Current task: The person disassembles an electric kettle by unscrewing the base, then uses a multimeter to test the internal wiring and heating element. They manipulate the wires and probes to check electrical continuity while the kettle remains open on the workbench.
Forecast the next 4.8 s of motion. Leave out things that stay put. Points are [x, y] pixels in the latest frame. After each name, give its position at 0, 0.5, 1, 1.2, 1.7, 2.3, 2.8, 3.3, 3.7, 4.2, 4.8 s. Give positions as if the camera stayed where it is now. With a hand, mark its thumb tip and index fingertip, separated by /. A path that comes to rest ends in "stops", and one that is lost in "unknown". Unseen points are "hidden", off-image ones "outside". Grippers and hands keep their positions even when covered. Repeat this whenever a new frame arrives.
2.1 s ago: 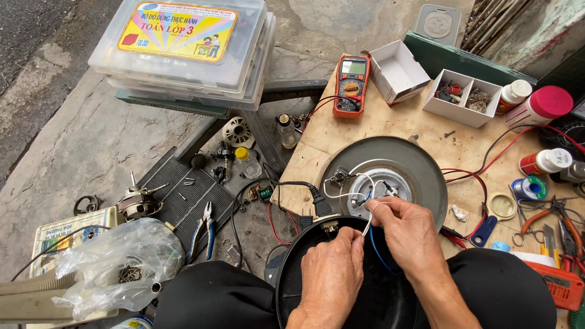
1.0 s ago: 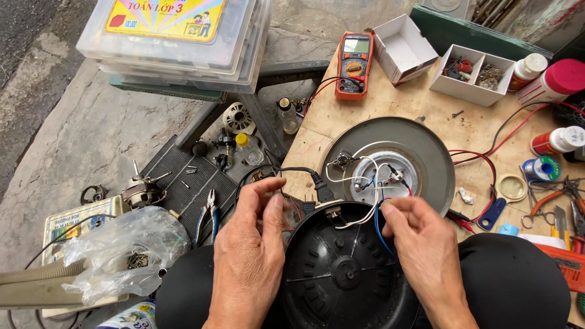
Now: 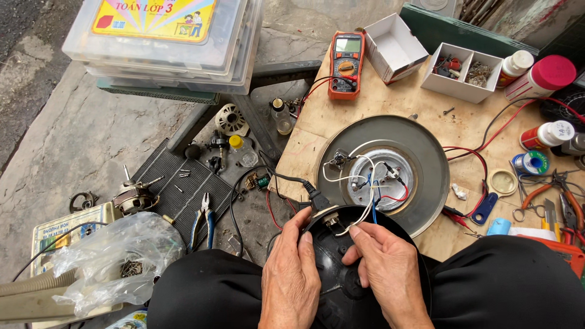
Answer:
right hand: [353, 227]/[343, 233] [354, 223]/[355, 245] [356, 224]/[357, 242] [356, 222]/[354, 240] [357, 225]/[354, 240] [356, 222]/[352, 238] [355, 223]/[344, 235] [349, 225]/[348, 243] [351, 224]/[347, 242] [353, 224]/[345, 236] [354, 224]/[343, 234]

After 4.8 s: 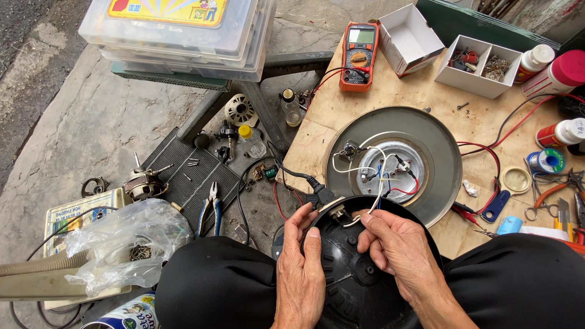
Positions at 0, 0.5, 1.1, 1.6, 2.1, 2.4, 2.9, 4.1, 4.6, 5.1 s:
black plastic kettle base cover: [366, 267] [366, 267] [366, 267] [367, 267] [367, 266] [363, 261] [363, 260] [362, 249] stops
red multimeter probe: [464, 215] [464, 215] [464, 215] [464, 215] [464, 215] [464, 215] [451, 196] [412, 287] [411, 255] [413, 231]
black multimeter probe: [463, 207] [463, 207] [463, 207] [463, 207] [463, 207] [463, 207] [450, 191] [448, 296] [468, 225] [445, 192]
left hand: [311, 231]/[312, 207] [311, 224]/[312, 209] [312, 220]/[323, 209] [313, 222]/[326, 207] [317, 219]/[328, 207] [314, 229]/[309, 204] [326, 233]/[304, 200] [389, 280]/[393, 268] [331, 198]/[324, 188] [333, 158]/[331, 137]
right hand: [363, 215]/[352, 224] [362, 215]/[353, 226] [362, 212]/[355, 233] [364, 215]/[351, 224] [374, 221]/[360, 219] outside/[569, 189] [450, 198]/[459, 197] [414, 289]/[396, 281] [452, 207]/[435, 216] [429, 184]/[412, 201]

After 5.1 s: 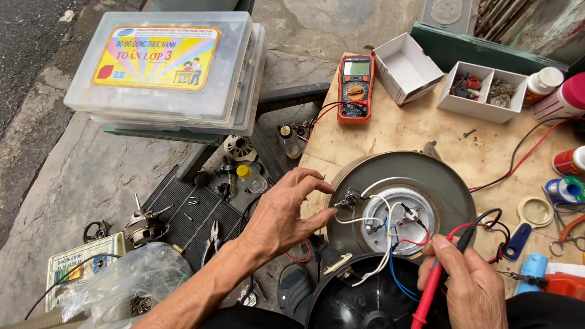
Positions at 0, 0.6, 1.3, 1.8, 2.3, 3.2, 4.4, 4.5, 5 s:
red multimeter probe: [428, 294] [419, 287] [416, 291] [414, 304] outside [304, 287] [305, 260] stops
black multimeter probe: [460, 248] [450, 243] [447, 242] [445, 263] outside [441, 273] [407, 248] [408, 248] [401, 247]
left hand: [333, 214]/[330, 191] [337, 205]/[338, 197] [337, 205]/[335, 200] [328, 218]/[333, 213] outside [321, 266]/[318, 245] [320, 242]/[325, 228] stops
right hand: [441, 238]/[424, 256] [431, 236]/[413, 255] [429, 237]/[413, 256] [436, 244]/[416, 262] [457, 313]/[433, 303] [418, 266]/[429, 260] [390, 245]/[393, 233] [391, 245]/[393, 233] [382, 242]/[382, 231]

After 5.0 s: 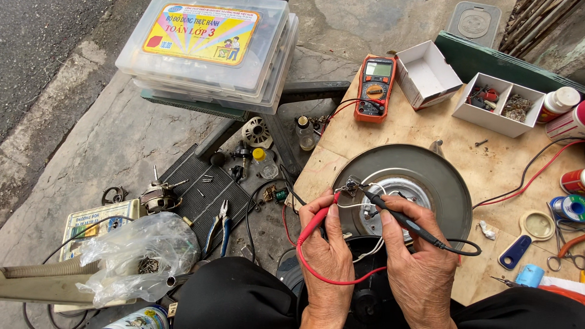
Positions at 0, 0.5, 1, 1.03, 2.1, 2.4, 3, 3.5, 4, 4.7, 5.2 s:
red multimeter probe: [316, 220] [316, 221] [315, 221] [315, 223] [322, 306] [323, 302] [329, 292] stops
black multimeter probe: [402, 219] [398, 218] [404, 219] [412, 222] [410, 299] [415, 294] [438, 273] [406, 227] [402, 225] [412, 227] [437, 271]
left hand: [331, 207]/[333, 199] [331, 208]/[333, 199] [330, 208]/[333, 199] [330, 208]/[333, 199] [335, 298]/[339, 283] [336, 292]/[340, 278] [344, 281]/[347, 268] stops
right hand: [385, 213]/[386, 203] [381, 213]/[380, 202] [387, 215]/[390, 203] [391, 216]/[396, 205] [391, 288]/[387, 280] [395, 283]/[391, 275] [418, 264]/[415, 252] [385, 219]/[385, 207] [382, 217]/[381, 206] [392, 220]/[394, 208] [415, 263]/[414, 254]

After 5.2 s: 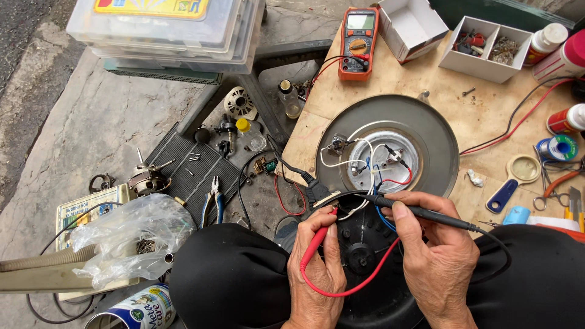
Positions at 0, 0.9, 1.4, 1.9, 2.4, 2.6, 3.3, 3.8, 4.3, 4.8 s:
black multimeter probe: [420, 212] [440, 211] [461, 192] [454, 196] [451, 197] [451, 198] [419, 222] [429, 222] [432, 218] [440, 214]
right hand: [399, 207]/[398, 199] [419, 202]/[420, 197] [444, 183]/[446, 175] [438, 188]/[437, 177] [435, 191]/[435, 181] [434, 191]/[434, 180] [401, 216]/[398, 212] [407, 213]/[406, 208] [418, 211]/[417, 206] [418, 205]/[417, 199]

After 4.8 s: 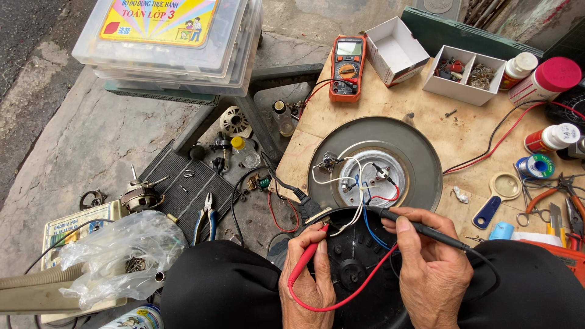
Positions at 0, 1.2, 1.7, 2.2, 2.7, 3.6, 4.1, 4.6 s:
black multimeter probe: [423, 228] [415, 233] [387, 242] [414, 235] [419, 228] [429, 201] [425, 201] [424, 199]
right hand: [403, 221]/[402, 215] [395, 225]/[392, 221] [368, 240]/[364, 235] [394, 227]/[391, 223] [400, 220]/[399, 216] [420, 197]/[419, 187] [414, 197]/[413, 187] [415, 196]/[413, 188]

